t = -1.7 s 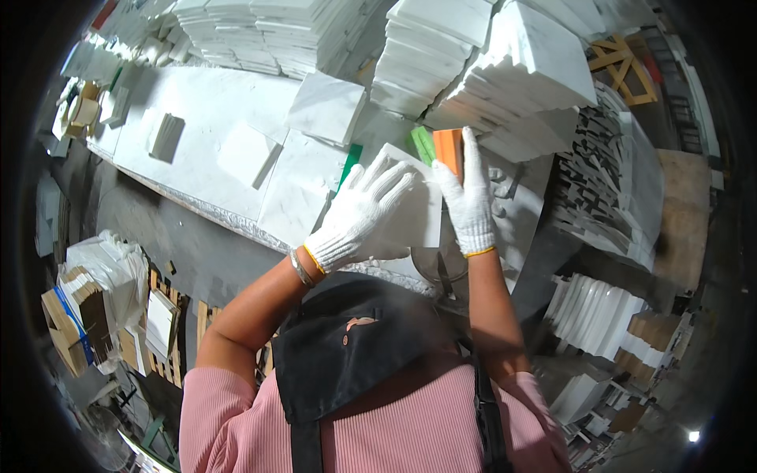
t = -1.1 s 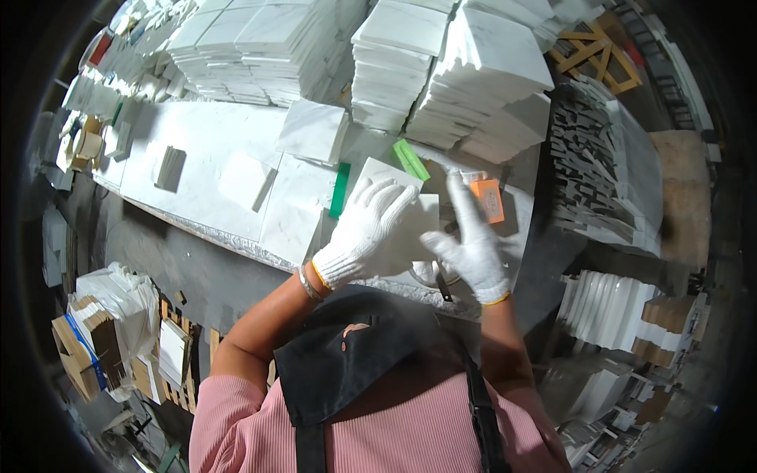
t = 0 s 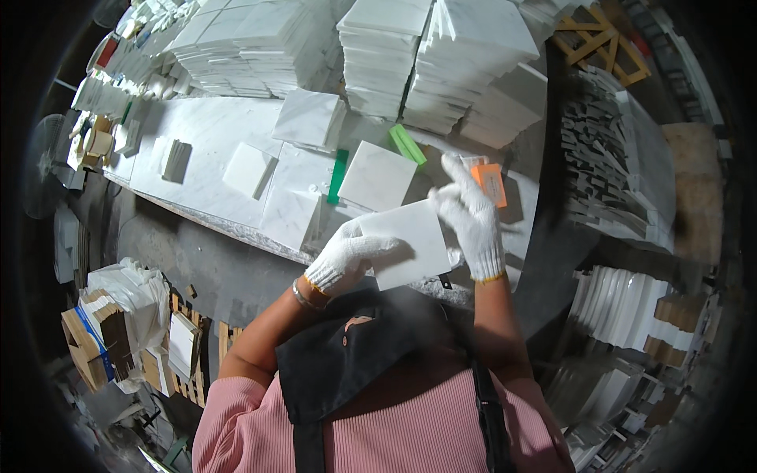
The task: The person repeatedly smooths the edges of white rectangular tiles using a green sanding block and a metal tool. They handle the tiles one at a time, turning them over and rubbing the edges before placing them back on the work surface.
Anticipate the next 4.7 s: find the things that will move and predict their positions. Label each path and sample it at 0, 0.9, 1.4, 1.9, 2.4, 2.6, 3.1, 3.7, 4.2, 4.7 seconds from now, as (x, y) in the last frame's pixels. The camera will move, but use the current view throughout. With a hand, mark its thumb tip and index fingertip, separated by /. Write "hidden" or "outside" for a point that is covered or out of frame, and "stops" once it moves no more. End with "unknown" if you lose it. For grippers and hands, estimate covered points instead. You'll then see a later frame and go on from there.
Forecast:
white square marble tile: (405, 245) (386, 195) (391, 196) (390, 197) (391, 196) (392, 193) (392, 193) (388, 190) (378, 215) (381, 218)
small flat metal blade: (445, 281) (454, 259) (453, 216) (407, 187) (401, 215) (424, 258) (443, 264) stops
left hand: (390, 242)/(402, 225) (378, 205)/(367, 142) (382, 236)/(367, 167) (382, 233)/(368, 165) (379, 233)/(365, 164) (362, 245)/(338, 178) (325, 233)/(338, 225) (346, 199)/(366, 210) (352, 218)/(368, 212) (358, 224)/(374, 212)
right hand: (436, 198)/(447, 161) (459, 268)/(463, 260) (474, 231)/(474, 216) (428, 202)/(422, 184) (424, 230)/(417, 214) (446, 266)/(438, 252) (459, 248)/(466, 238) (418, 212)/(423, 227) (422, 226)/(441, 187) (397, 246)/(439, 179)

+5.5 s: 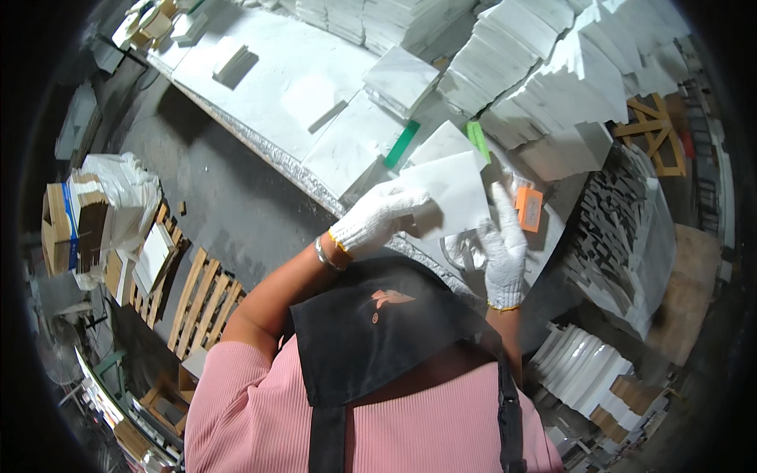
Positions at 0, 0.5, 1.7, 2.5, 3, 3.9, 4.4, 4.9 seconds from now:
white square marble tile: (446, 195) (452, 174) stops
green sanding block: (479, 141) (479, 141) (479, 141) (490, 140) (495, 191) (495, 190) (501, 198) (494, 198)
left hand: (424, 195)/(436, 188) (428, 188)/(418, 199) (418, 201)/(461, 145) (432, 208)/(462, 147) (436, 208)/(463, 148) (437, 208)/(467, 149) stops
right hand: (482, 218)/(493, 189) (483, 173)/(486, 158) (537, 214)/(543, 209) (487, 151)/(493, 146) (480, 205)/(502, 190) (491, 199)/(516, 184) (478, 220)/(510, 200) (490, 208)/(505, 190)

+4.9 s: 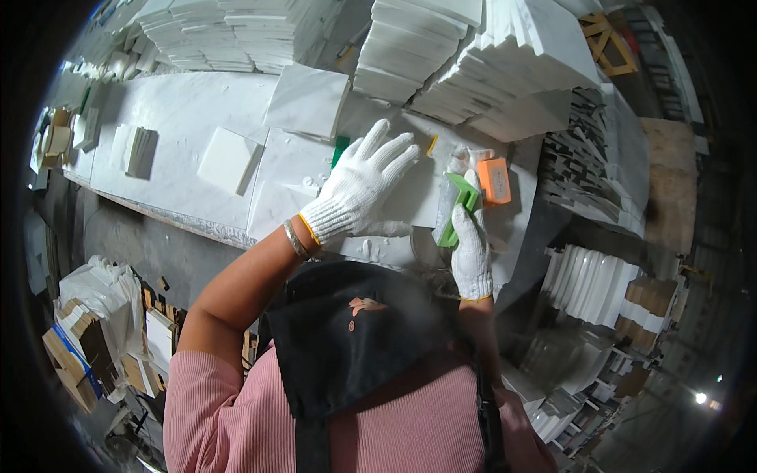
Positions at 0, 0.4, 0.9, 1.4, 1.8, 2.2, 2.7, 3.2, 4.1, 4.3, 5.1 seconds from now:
green sanding block: (457, 209) (449, 202) (453, 165) (447, 193) (451, 186) (443, 209) (434, 217) (450, 216) (442, 192) (449, 164) (436, 146)
left hand: (403, 221)/(413, 147) (399, 224)/(418, 157) (399, 226)/(416, 157) (392, 224)/(412, 157) (391, 221)/(415, 157) (384, 207)/(415, 159) (390, 221)/(412, 160) (393, 230)/(417, 161) (395, 228)/(415, 159) (391, 226)/(412, 159) (352, 223)/(342, 163)
right hand: (454, 209)/(465, 177) (442, 195)/(463, 167) (446, 158)/(462, 135) (434, 190)/(460, 159) (443, 187)/(463, 160) (426, 206)/(457, 174) (413, 222)/(448, 187) (439, 214)/(469, 181) (421, 196)/(459, 157) (428, 173)/(462, 139) (460, 151)/(480, 129)

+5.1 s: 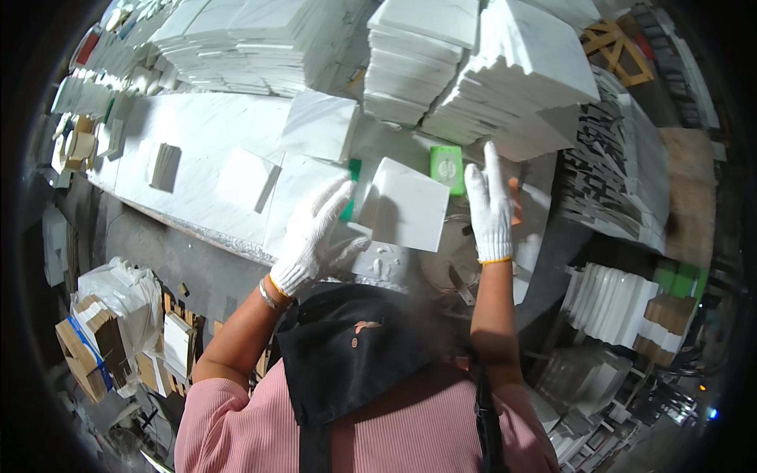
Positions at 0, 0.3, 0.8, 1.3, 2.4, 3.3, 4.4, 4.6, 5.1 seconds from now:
white square marble tile: (409, 212) (410, 211) (409, 218) (411, 238) (394, 258) (401, 263) (382, 244) (383, 222) (394, 224)
left hand: (363, 242)/(353, 185) (360, 237)/(360, 231) (356, 204)/(381, 239) (396, 228)/(407, 248) (382, 256)/(399, 255) (380, 210)/(400, 214) (380, 213)/(386, 213) (370, 205)/(380, 205) (381, 225)/(394, 202)
right hand: (471, 173)/(491, 150) (447, 189)/(460, 165) (439, 237)/(475, 199) (447, 238)/(457, 207) (489, 226)/(490, 195) (449, 257)/(448, 246) (441, 256)/(448, 224) (422, 268)/(471, 216) (441, 242)/(507, 211)

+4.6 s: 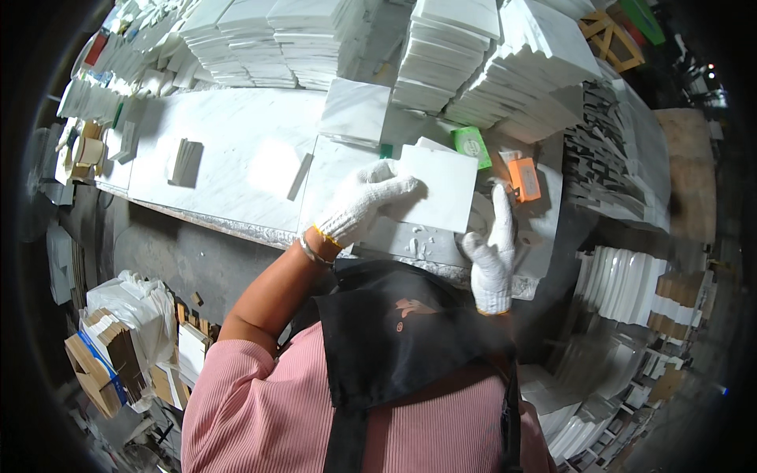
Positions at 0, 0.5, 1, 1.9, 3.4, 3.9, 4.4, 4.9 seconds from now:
white square marble tile: (433, 189) (444, 190) (388, 173) (271, 171) (276, 166) stops
white square marble tile with gray veins: (433, 145) (433, 145) (433, 145) (433, 145) (433, 145) (458, 204) (472, 214) (455, 223)
left hand: (411, 181)/(417, 183) (424, 198)/(430, 179) (370, 186)/(375, 165) (271, 183)/(271, 198) (396, 227)/(400, 203) (481, 250)/(494, 198) (397, 188)/(390, 142) (439, 229)/(444, 207)
right hand: (465, 236)/(499, 189) (477, 213)/(532, 182) (514, 215)/(542, 189) (504, 228)/(518, 200) (456, 221)/(465, 206) (463, 227)/(465, 221) (472, 247)/(490, 241) (462, 209)/(501, 170)

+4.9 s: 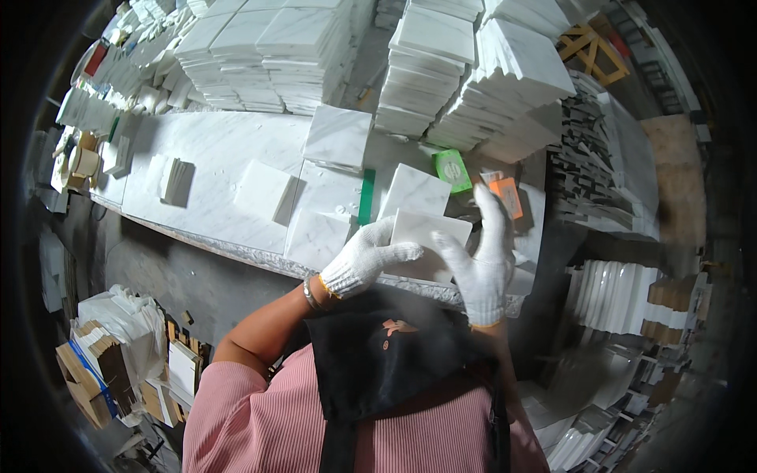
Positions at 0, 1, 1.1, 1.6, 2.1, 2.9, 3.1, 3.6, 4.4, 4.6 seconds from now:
white square marble tile with gray veins: (428, 246) (433, 260) (441, 266) (474, 266) (461, 273) (449, 268) (448, 268) (444, 267) (450, 269) (451, 268)
left hand: (419, 251)/(424, 229) (417, 255)/(425, 246) (426, 257)/(433, 250) (456, 266)/(469, 258) (450, 270)/(454, 262) (437, 266)/(442, 264) (437, 265)/(442, 262) (434, 264)/(438, 261) (440, 265)/(443, 264) (440, 267)/(445, 265)
right hand: (441, 231)/(479, 192) (450, 268)/(460, 258) (452, 272)/(463, 262) (467, 284)/(482, 275) (495, 284)/(500, 271) (485, 280)/(483, 268) (489, 278)/(489, 264) (481, 269)/(476, 253) (492, 282)/(493, 267) (493, 282)/(495, 268)

